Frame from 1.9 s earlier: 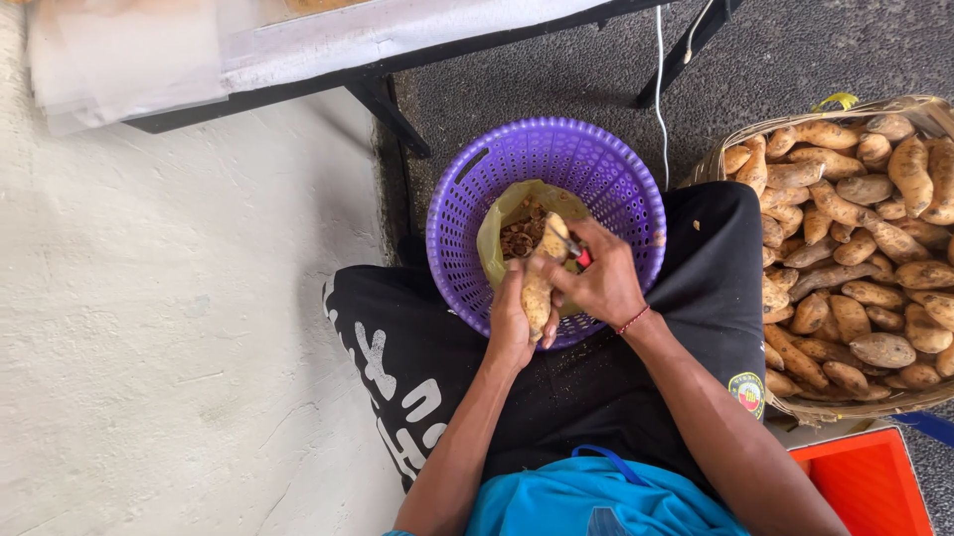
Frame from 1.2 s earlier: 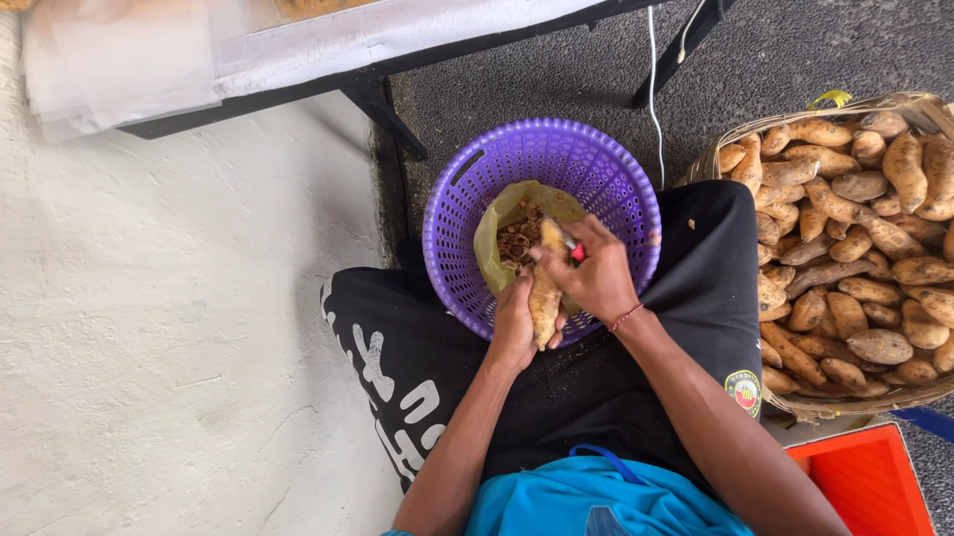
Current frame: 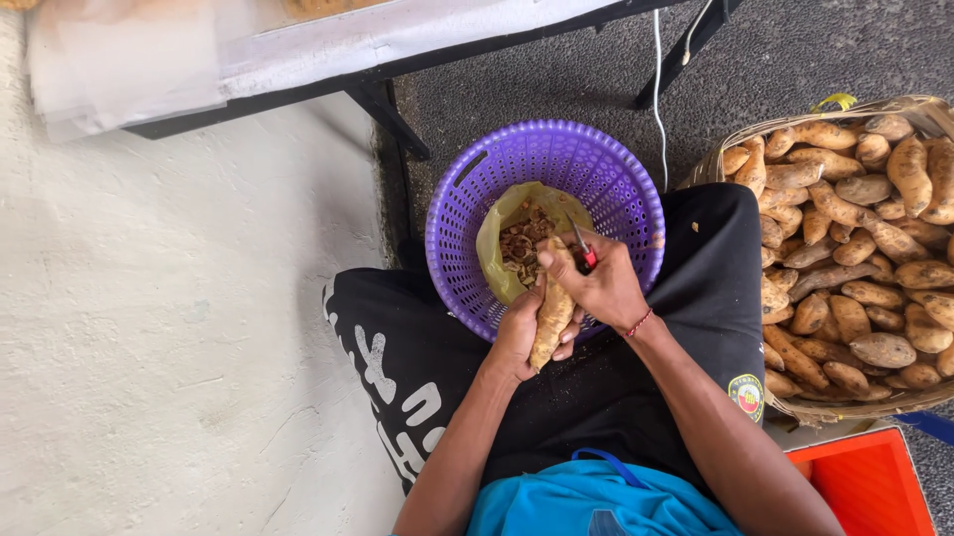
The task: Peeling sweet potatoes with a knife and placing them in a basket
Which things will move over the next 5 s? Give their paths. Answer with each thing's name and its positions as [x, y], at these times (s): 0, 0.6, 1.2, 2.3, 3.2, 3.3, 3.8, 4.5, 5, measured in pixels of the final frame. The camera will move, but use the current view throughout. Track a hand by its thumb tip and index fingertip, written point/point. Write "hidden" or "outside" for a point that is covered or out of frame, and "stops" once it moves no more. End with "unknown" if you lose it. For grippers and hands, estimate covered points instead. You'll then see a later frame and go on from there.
curved pale sweet potato: [555, 305] [582, 288] [566, 311] [564, 306] [566, 303] [562, 301] [579, 273] [581, 272] [542, 274]
red-handled knife: [589, 256] [619, 238] [600, 247] [608, 240] [601, 248] [598, 247] [626, 237] [637, 233] [585, 254]
left hand: [545, 275]/[577, 294] [587, 308]/[593, 293] [545, 282]/[585, 329] [531, 273]/[592, 329] [553, 260]/[591, 282] [545, 252]/[585, 285] [596, 282]/[598, 277] [577, 281]/[569, 261] [511, 261]/[548, 283]
right hand: [538, 255]/[549, 251] [577, 227]/[586, 261] [553, 242]/[559, 263] [558, 222]/[558, 251] [563, 229]/[557, 254] [562, 229]/[553, 256] [597, 213]/[578, 234] [600, 209]/[595, 229] [532, 263]/[556, 228]

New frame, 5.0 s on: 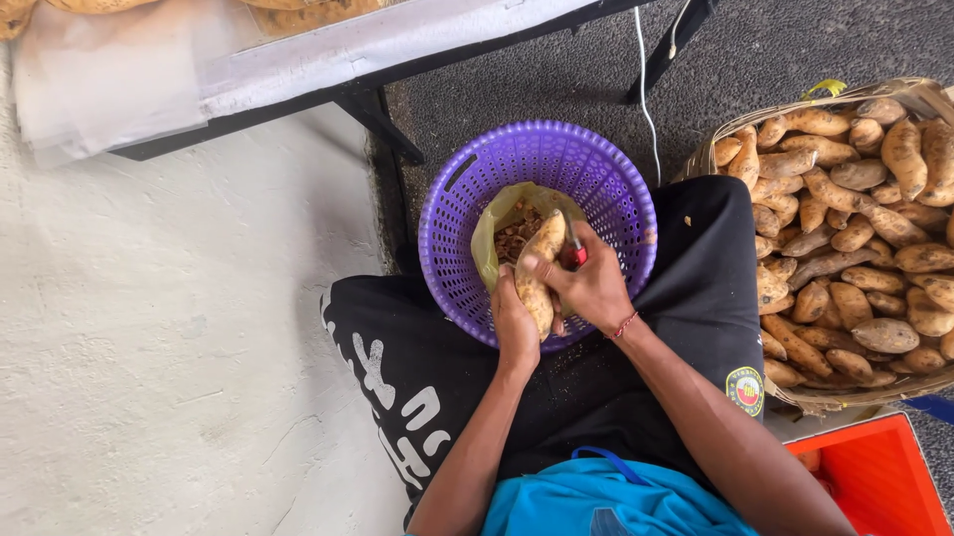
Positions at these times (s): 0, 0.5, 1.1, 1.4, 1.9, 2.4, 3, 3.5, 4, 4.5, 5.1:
curved pale sweet potato: [537, 274] [552, 283] [564, 291] [539, 284] [553, 296] [509, 275] [519, 279] [546, 282] [548, 268] [521, 248] [547, 280]
red-handled knife: [578, 253] [600, 241] [597, 245] [571, 258] [590, 248] [554, 273] [565, 261] [596, 239] [597, 245] [610, 237] [573, 262]
left hand: [505, 262]/[543, 283] [525, 265]/[566, 302] [545, 270]/[578, 296] [522, 270]/[557, 288] [540, 273]/[570, 297] [500, 271]/[528, 285] [502, 261]/[537, 281] [549, 273]/[553, 263] [572, 298]/[548, 263] [524, 270]/[494, 242] [519, 270]/[544, 267]
right hand: [526, 264]/[549, 228] [553, 242]/[566, 235] [566, 228]/[573, 254] [523, 260]/[539, 244] [548, 242]/[562, 254] [512, 296]/[521, 257] [521, 275]/[528, 256] [557, 230]/[559, 245] [549, 238]/[559, 240] [576, 228]/[573, 241] [525, 270]/[550, 243]

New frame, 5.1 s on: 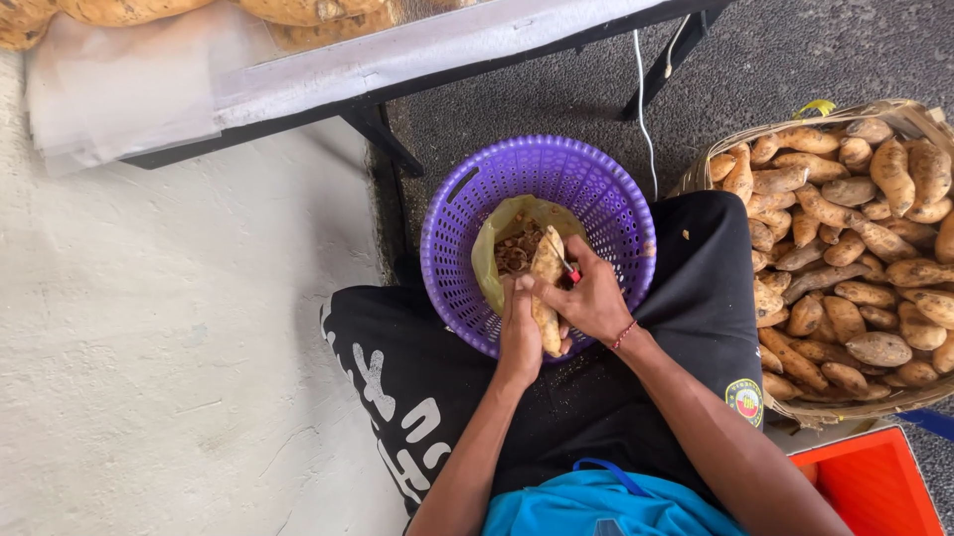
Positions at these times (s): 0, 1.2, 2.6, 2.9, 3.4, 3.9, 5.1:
curved pale sweet potato: [547, 290] [560, 285] [555, 280] [578, 286] [548, 276] [555, 284] [554, 303]
red-handled knife: [572, 272] [602, 251] [592, 256] [618, 244] [586, 259] [608, 247] [595, 255]
left hand: [519, 280]/[544, 278] [580, 301]/[544, 270] [555, 304]/[540, 287] [586, 313]/[570, 291] [559, 291]/[535, 282] [566, 296]/[535, 292] [549, 289]/[544, 268]
right hand: [525, 281]/[550, 254] [576, 231]/[582, 272] [546, 256]/[555, 252] [594, 222]/[576, 253] [541, 264]/[560, 247] [570, 238]/[579, 254] [557, 240]/[560, 266]

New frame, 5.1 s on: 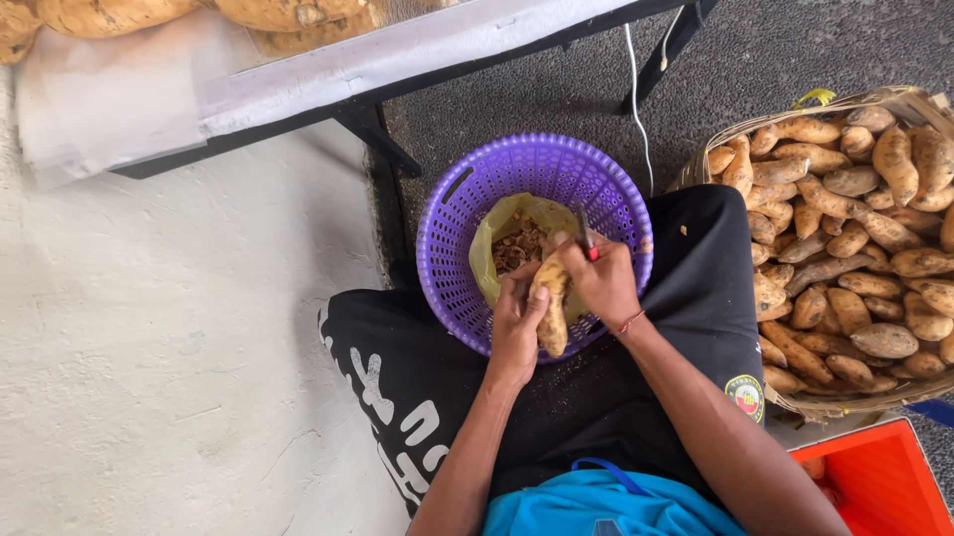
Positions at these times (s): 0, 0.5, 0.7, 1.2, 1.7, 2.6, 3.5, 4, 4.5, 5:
curved pale sweet potato: [550, 299] [522, 286] [507, 276] [516, 291] [510, 256] [548, 286] [583, 278] [576, 278] [566, 290] [545, 290]
red-handled knife: [590, 250] [585, 252] [569, 267] [584, 273] [586, 264] [596, 249] [627, 229] [630, 236] [599, 259] [623, 241]
left hand: [545, 285]/[540, 264] [524, 263]/[524, 247] [471, 234]/[499, 241] [427, 236]/[458, 270] [483, 205]/[473, 217] [570, 288]/[567, 278] [536, 274]/[548, 332] [516, 271]/[529, 325] [587, 294]/[571, 272] [558, 288]/[560, 285]
right hand: [552, 236]/[555, 262] [551, 240]/[547, 251] [521, 268]/[525, 269] [545, 279]/[541, 296] [531, 273]/[528, 257] [551, 253]/[555, 252] [589, 213]/[587, 235] [601, 215]/[595, 234] [568, 239]/[567, 262] [599, 216]/[587, 241]

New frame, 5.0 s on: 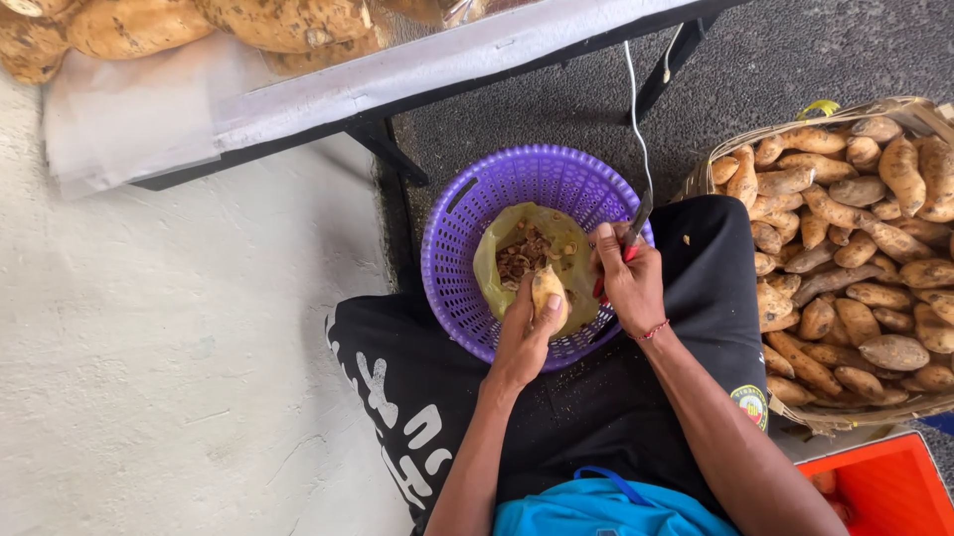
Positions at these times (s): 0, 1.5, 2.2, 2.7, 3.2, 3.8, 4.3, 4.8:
curved pale sweet potato: [549, 298] [548, 316] [532, 328] [548, 320] stops
red-handled knife: [626, 250] [589, 314] [617, 297] [589, 321] [588, 318] [591, 316] [603, 312] [594, 322]
left hand: [561, 295]/[563, 293] [601, 327]/[561, 316] [587, 318]/[547, 317] [601, 343]/[562, 320] [603, 335]/[558, 319] [606, 333]/[548, 313] [609, 340]/[560, 322] [606, 347]/[561, 321]
right hand: [603, 225]/[591, 249] [565, 309]/[591, 312] [610, 296]/[617, 298] [566, 328]/[587, 317] [569, 307]/[589, 314] [579, 312]/[589, 316] [590, 310]/[600, 310] [571, 308]/[588, 316]

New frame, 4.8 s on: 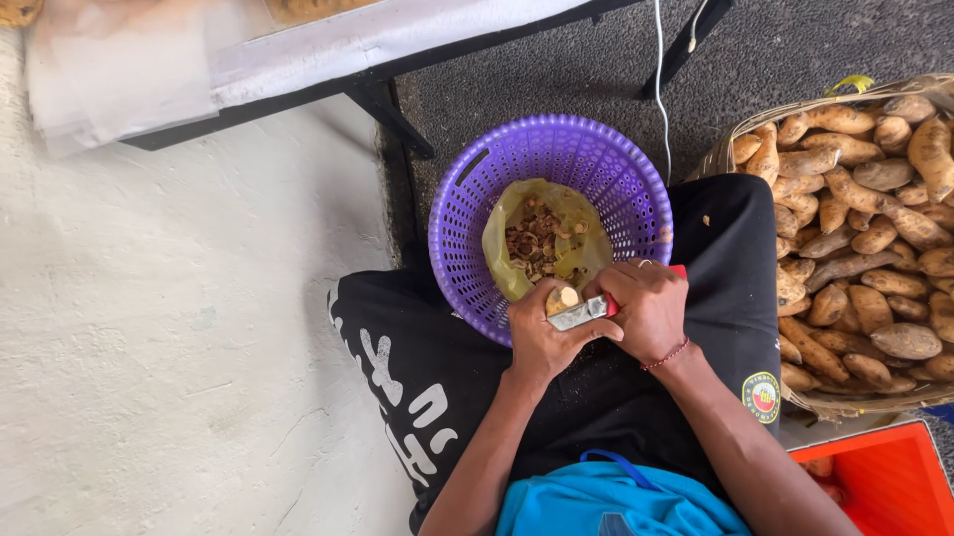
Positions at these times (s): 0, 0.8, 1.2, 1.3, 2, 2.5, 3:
curved pale sweet potato: [562, 302] [565, 303] [558, 317] [561, 328] [535, 295] [522, 274] [590, 284]
red-handled knife: [607, 304] [604, 302] [622, 281] [637, 268] [611, 276] [594, 286] [636, 277]
left hand: [621, 330]/[573, 303] [621, 320]/[574, 299] [623, 328]/[573, 312] [627, 339]/[575, 319] [542, 277]/[548, 286] [455, 274]/[504, 224] [586, 349]/[561, 242]
right hand: [584, 289]/[600, 298] [577, 298]/[602, 297] [608, 272]/[620, 279] [624, 262]/[632, 266] [603, 259]/[617, 276] [588, 274]/[573, 245] [594, 269]/[611, 234]

